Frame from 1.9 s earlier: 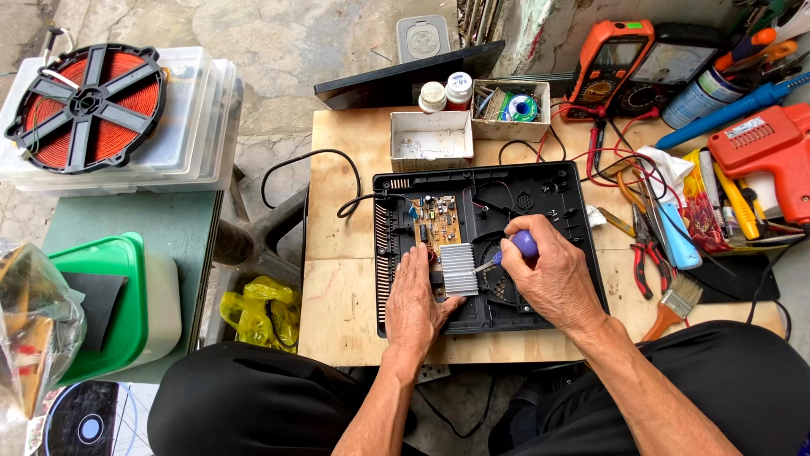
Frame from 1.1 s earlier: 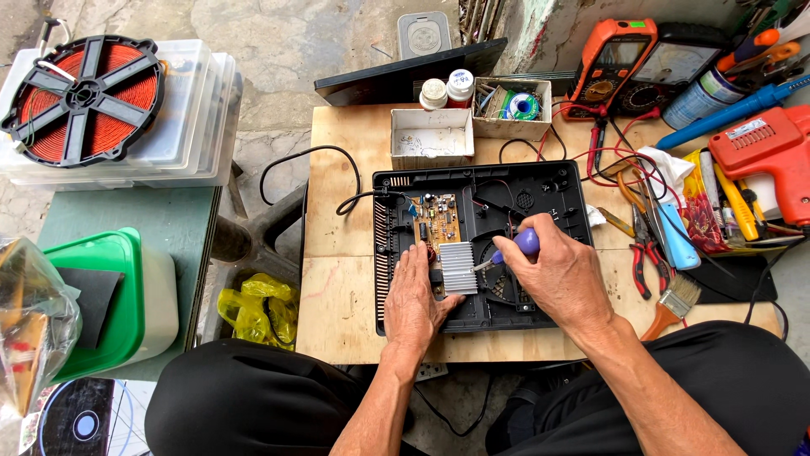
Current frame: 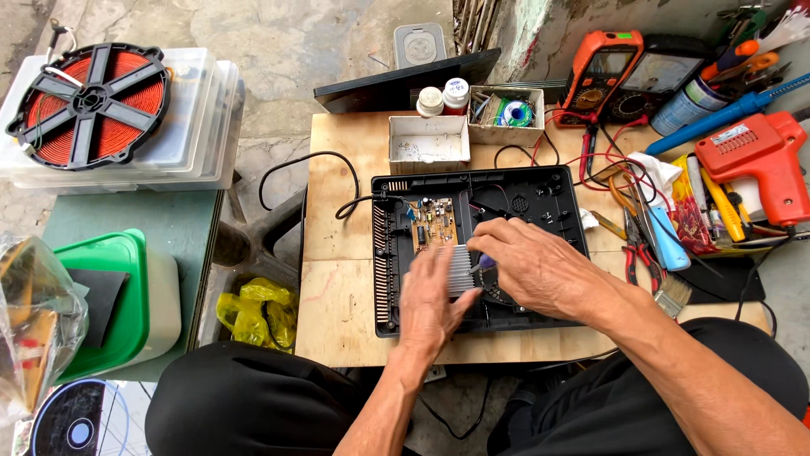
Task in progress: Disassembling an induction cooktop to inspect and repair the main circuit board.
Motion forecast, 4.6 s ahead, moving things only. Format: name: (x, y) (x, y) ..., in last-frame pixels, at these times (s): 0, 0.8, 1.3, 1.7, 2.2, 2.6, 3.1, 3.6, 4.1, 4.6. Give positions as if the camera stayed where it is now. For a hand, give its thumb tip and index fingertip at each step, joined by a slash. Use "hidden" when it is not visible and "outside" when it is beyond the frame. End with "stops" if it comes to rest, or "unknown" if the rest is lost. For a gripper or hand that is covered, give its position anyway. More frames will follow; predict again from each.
purple-handled screwdriver: (485, 263) (486, 262) (489, 258) (498, 256) (497, 245) (512, 244) (645, 173) (625, 220) (596, 231) (596, 231)
circuit board with heatsink: (437, 241) (437, 241) (437, 241) (437, 241) (437, 241) (437, 241) (437, 241) (437, 241) (436, 233) (453, 225)
left hand: (481, 292)/(450, 238) (479, 272)/(487, 273) (478, 272)/(479, 268) (478, 300)/(458, 247) (476, 280)/(478, 261) (477, 289)/(474, 254) (502, 220)/(503, 214) (523, 198)/(521, 197) (462, 300)/(456, 239) (475, 286)/(452, 217)
right hand: (500, 262)/(483, 260) (487, 265)/(475, 256) (482, 262)/(476, 248) (496, 259)/(481, 239) (490, 243)/(482, 228) (503, 242)/(502, 233) (664, 179)/(658, 169) (623, 236)/(627, 225) (563, 242)/(564, 221) (500, 258)/(494, 249)

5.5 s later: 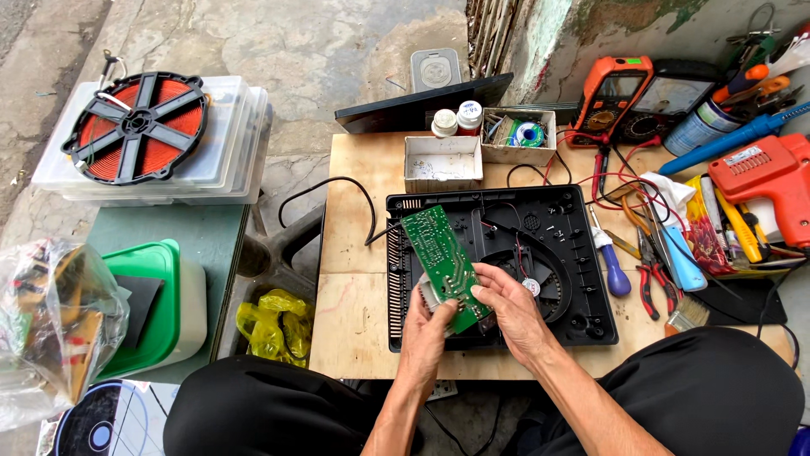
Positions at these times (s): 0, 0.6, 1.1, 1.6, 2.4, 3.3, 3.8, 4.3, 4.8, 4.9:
left hand: (452, 302)/(444, 275) (448, 295)/(437, 280) (417, 287)/(431, 276) (416, 289)/(433, 279) (432, 289)/(437, 267) (434, 289)/(438, 263) (436, 288)/(440, 262) (442, 283)/(442, 261) (422, 286)/(433, 273) (418, 288)/(430, 277)

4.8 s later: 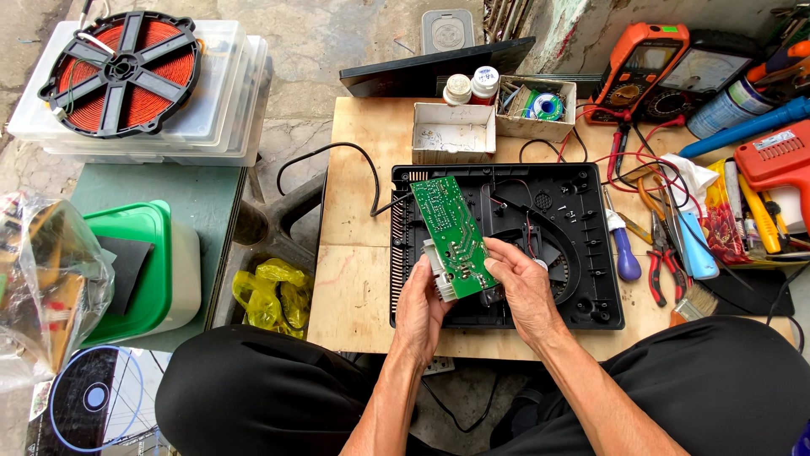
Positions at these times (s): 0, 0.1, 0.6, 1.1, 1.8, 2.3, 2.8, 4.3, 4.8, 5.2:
circuit board with heatsink: (453, 238) (448, 238) (446, 237) (446, 235) (446, 235) (447, 236) (445, 235) (446, 235) (428, 222) (389, 215)
left hand: (425, 261)/(437, 247) (421, 262)/(434, 252) (420, 261)/(435, 254) (420, 261)/(432, 251) (418, 261)/(431, 250) (416, 260)/(428, 250) (415, 258)/(427, 250) (415, 254)/(428, 246) (419, 250)/(408, 236) (386, 241)/(376, 232)
right hand: (487, 262)/(484, 237) (483, 260)/(482, 234) (481, 261)/(480, 235) (481, 261)/(481, 234) (481, 262)/(480, 235) (484, 262)/(479, 240) (480, 260)/(475, 238) (482, 260)/(477, 238) (535, 237)/(522, 224) (606, 256)/(613, 246)

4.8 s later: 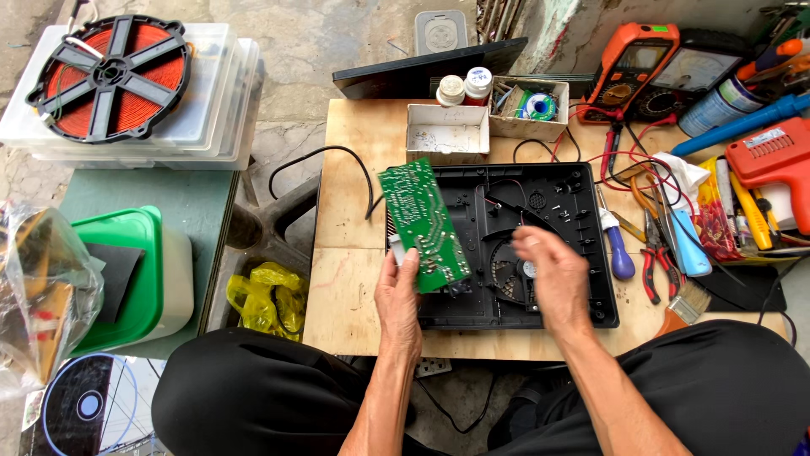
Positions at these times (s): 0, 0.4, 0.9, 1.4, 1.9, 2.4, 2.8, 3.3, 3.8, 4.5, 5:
purple-handled screwdriver: (614, 236) (614, 236) (614, 236) (614, 236) (614, 236) (614, 236) (614, 236) (614, 236) (614, 236) (614, 236) (643, 233)
circuit board with heatsink: (423, 225) (383, 218) (348, 220) (365, 212) (475, 223) (467, 224) stops
black plastic cooktop base with fan: (497, 243) (492, 246) (486, 243) (487, 241) (481, 242) stops
left hand: (414, 253)/(403, 240) (380, 245)/(371, 236) (349, 247)/(346, 241) (381, 240)/(373, 241) (491, 249)/(477, 239) (466, 241)/(465, 233) (469, 243)/(465, 233) (472, 242)/(467, 232) stops
right hand: (530, 238)/(516, 226) (600, 257)/(608, 246) (585, 261)/(596, 248) (580, 262)/(594, 246) (579, 264)/(593, 247) (578, 265)/(593, 248) (577, 265)/(592, 248) (579, 265)/(591, 249) (617, 263)/(625, 248) (648, 267)/(649, 255) (648, 254)/(659, 248)

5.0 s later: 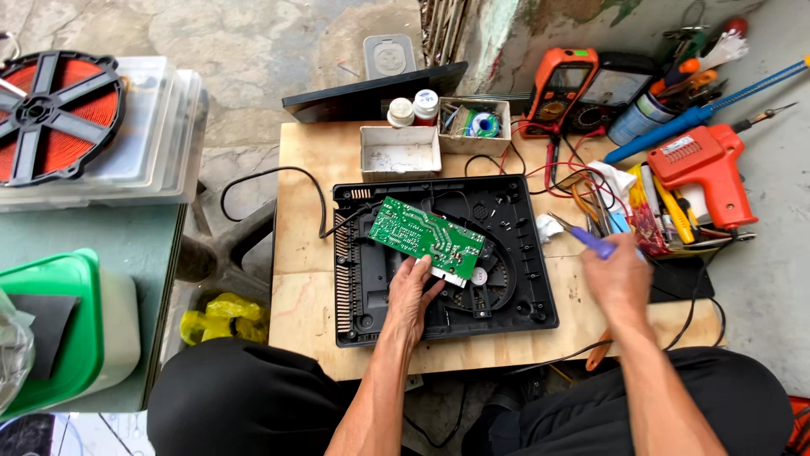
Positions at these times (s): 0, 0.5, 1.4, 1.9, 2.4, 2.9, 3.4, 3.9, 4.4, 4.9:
purple-handled screwdriver: (585, 237) (509, 240) (426, 238) (421, 247) (419, 239) (415, 255) (401, 245) (395, 241) (398, 238) (399, 248)
circuit board with heatsink: (427, 239) (400, 242) (397, 245) (394, 245) (399, 245) (400, 246) (398, 243) (392, 246) stops
left hand: (432, 254)/(424, 248) (391, 252)/(395, 254) (408, 269)/(396, 258) (409, 268)/(397, 257) (410, 268)/(398, 258) (411, 270)/(399, 260) (408, 269)/(392, 260) (387, 289)/(368, 269) (399, 261)/(395, 262) (404, 264)/(394, 264)
right hand: (591, 256)/(600, 249) (529, 227)/(539, 211) (430, 227)/(437, 217) (416, 248)/(419, 230) (406, 241)/(422, 229) (439, 252)/(424, 259) (411, 250)/(383, 233) (383, 233)/(392, 232) (375, 237)/(389, 227) (389, 249)/(388, 243)

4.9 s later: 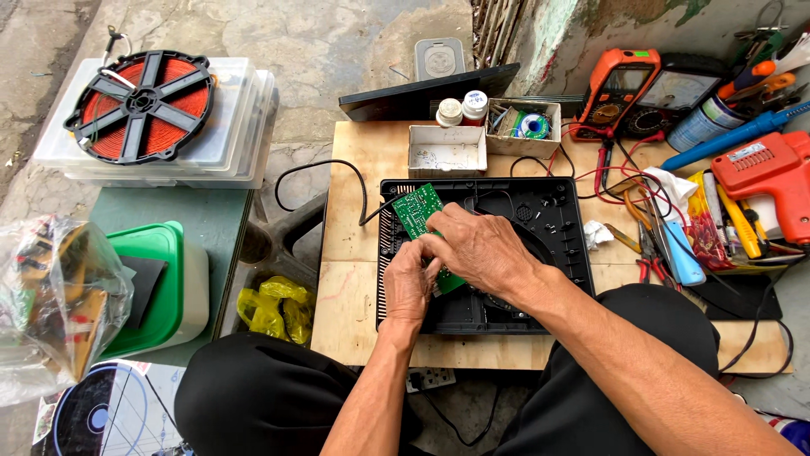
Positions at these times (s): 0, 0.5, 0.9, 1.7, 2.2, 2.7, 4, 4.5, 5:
purple-handled screwdriver: (438, 238) (445, 247) (443, 248) (446, 238) (453, 238) (458, 227) (442, 235) (439, 234) hidden
left hand: (441, 257)/(432, 256) (447, 269)/(426, 254) (437, 265)/(426, 258) (434, 264)/(426, 257) (434, 263)/(427, 258) (431, 259)/(428, 259) (414, 243)/(426, 252) (415, 243)/(425, 248) (418, 259)/(403, 240)
right hand: (429, 238)/(428, 233) (446, 250)/(427, 238) (454, 256)/(437, 244) (430, 230)/(437, 228) (444, 235)/(448, 235) (451, 219)/(457, 220) (445, 235)/(436, 233) (447, 235)/(446, 227) (427, 229)/(428, 217)

